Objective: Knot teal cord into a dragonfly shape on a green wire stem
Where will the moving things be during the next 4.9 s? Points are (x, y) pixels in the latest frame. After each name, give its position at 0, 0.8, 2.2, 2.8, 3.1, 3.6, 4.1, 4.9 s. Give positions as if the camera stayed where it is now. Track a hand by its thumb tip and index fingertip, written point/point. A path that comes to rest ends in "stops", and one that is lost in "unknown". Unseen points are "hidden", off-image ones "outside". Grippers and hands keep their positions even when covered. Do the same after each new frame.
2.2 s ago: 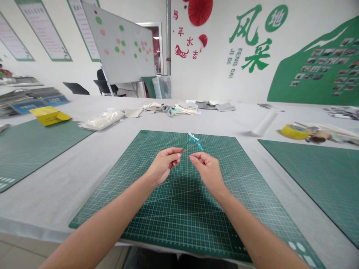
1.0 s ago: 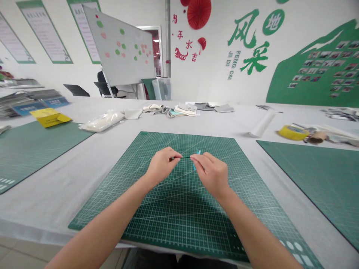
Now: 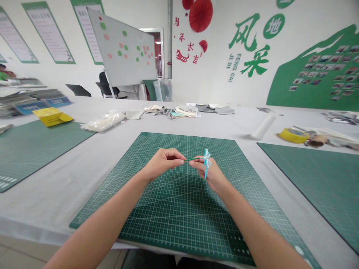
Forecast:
teal and white cord dragonfly on green wire stem: (205, 159) (191, 142) (195, 158) (202, 182) (208, 169) (195, 145) (194, 146) (199, 176)
left hand: (185, 162)/(186, 163) (178, 152)/(178, 150) (179, 158)/(184, 159) (183, 167)/(190, 171) (184, 162)/(188, 163) (177, 154)/(181, 151) (177, 156)/(180, 152) (181, 164)/(190, 167)
right hand: (190, 162)/(192, 164) (184, 167)/(183, 172) (195, 162)/(191, 162) (197, 156)/(197, 158) (192, 160)/(192, 161) (188, 164)/(189, 167) (187, 169)/(184, 174) (197, 159)/(193, 161)

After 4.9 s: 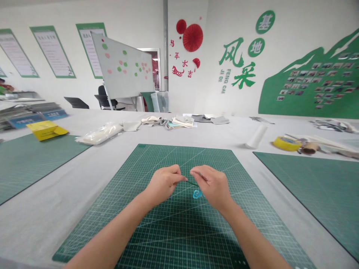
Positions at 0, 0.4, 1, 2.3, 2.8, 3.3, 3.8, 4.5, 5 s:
teal and white cord dragonfly on green wire stem: (197, 191) (208, 198) (194, 159) (185, 175) (200, 198) (200, 166) (192, 159) (192, 183) (204, 198)
left hand: (179, 178)/(188, 181) (183, 182)/(192, 186) (176, 170)/(180, 166) (176, 174)/(181, 175) (181, 181)/(187, 185) (180, 173)/(180, 172) (175, 169)/(175, 168) (177, 174)/(182, 175) (182, 182)/(186, 185)
right hand: (195, 172)/(190, 175) (192, 172)/(194, 174) (185, 177)/(189, 180) (194, 176)/(188, 176) (194, 170)/(193, 173) (186, 177)/(188, 179) (182, 184)/(180, 189) (193, 175)/(188, 175) (193, 172)/(193, 173)

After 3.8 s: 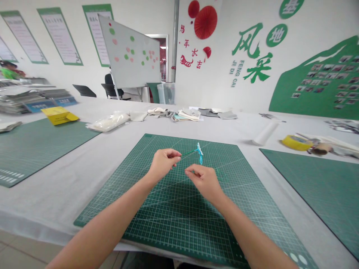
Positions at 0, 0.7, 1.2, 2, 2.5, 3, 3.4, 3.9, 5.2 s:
teal and white cord dragonfly on green wire stem: (199, 150) (197, 172) (209, 186) (198, 149) (198, 156) (196, 173) (206, 187) (204, 154) (190, 164)
left hand: (181, 158)/(182, 157) (183, 162)/(187, 165) (188, 170)/(192, 174) (180, 157)/(180, 155) (178, 159)/(181, 158) (183, 163)/(187, 165) (188, 171)/(193, 175) (184, 159)/(184, 158) (183, 162)/(187, 164)
right hand: (188, 172)/(186, 177) (199, 164)/(194, 164) (199, 161)/(199, 163) (188, 170)/(186, 174) (190, 172)/(185, 173) (197, 167)/(192, 166) (201, 160)/(200, 162) (194, 164)/(195, 166) (195, 169)/(190, 169)

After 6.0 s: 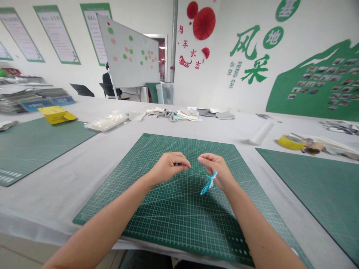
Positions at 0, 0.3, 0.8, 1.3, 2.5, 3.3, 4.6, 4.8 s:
teal and white cord dragonfly on green wire stem: (209, 180) (203, 153) (197, 149) (199, 160) (200, 150) (198, 158) (208, 165) (204, 154)
left hand: (188, 167)/(192, 170) (183, 158)/(184, 157) (178, 155)/(179, 154) (180, 159)/(185, 160) (180, 156)/(181, 155) (178, 157)/(183, 158) (186, 163)/(188, 163) (183, 159)/(184, 158)
right hand: (198, 158)/(198, 160) (191, 164)/(192, 165) (187, 170)/(182, 173) (189, 169)/(184, 169) (189, 166)/(190, 168) (188, 170)/(184, 171) (195, 161)/(195, 162) (189, 165)/(190, 167)

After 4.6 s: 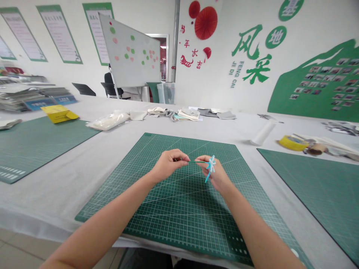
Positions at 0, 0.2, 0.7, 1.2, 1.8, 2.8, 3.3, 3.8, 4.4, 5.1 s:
teal and white cord dragonfly on green wire stem: (209, 165) (205, 154) (200, 152) (194, 172) (210, 187) (199, 151) (199, 161) (204, 187) (202, 150) (198, 151)
left hand: (187, 163)/(189, 163) (184, 159)/(185, 158) (180, 157)/(182, 156) (184, 162)/(187, 164) (190, 170)/(194, 173) (179, 156)/(180, 156) (181, 159)/(184, 160) (188, 169)/(191, 173) (182, 156)/(183, 155) (179, 157)/(181, 156)
right hand: (196, 160)/(196, 162) (190, 165)/(191, 167) (187, 170)/(181, 172) (194, 165)/(189, 164) (196, 160)/(197, 163) (186, 171)/(182, 172) (191, 167)/(186, 167) (198, 159)/(197, 161) (192, 164)/(189, 167) (187, 171)/(182, 173)

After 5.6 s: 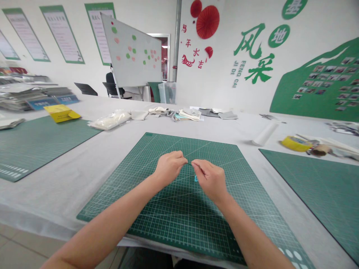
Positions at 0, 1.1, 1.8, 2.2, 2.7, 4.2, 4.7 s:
teal and white cord dragonfly on green wire stem: (195, 173) (207, 156) (200, 149) (200, 156) (195, 171) (200, 146) (201, 153)
left hand: (185, 162)/(187, 165) (187, 160)/(187, 159) (182, 156)/(182, 156) (180, 158)/(183, 159) (183, 163)/(187, 166) (185, 157)/(185, 154) (181, 158)/(183, 158)
right hand: (196, 165)/(191, 164) (194, 164)/(194, 166) (190, 169)/(185, 172) (189, 169)/(184, 171) (197, 163)/(192, 162) (194, 165)/(191, 169) (189, 169)/(185, 171)

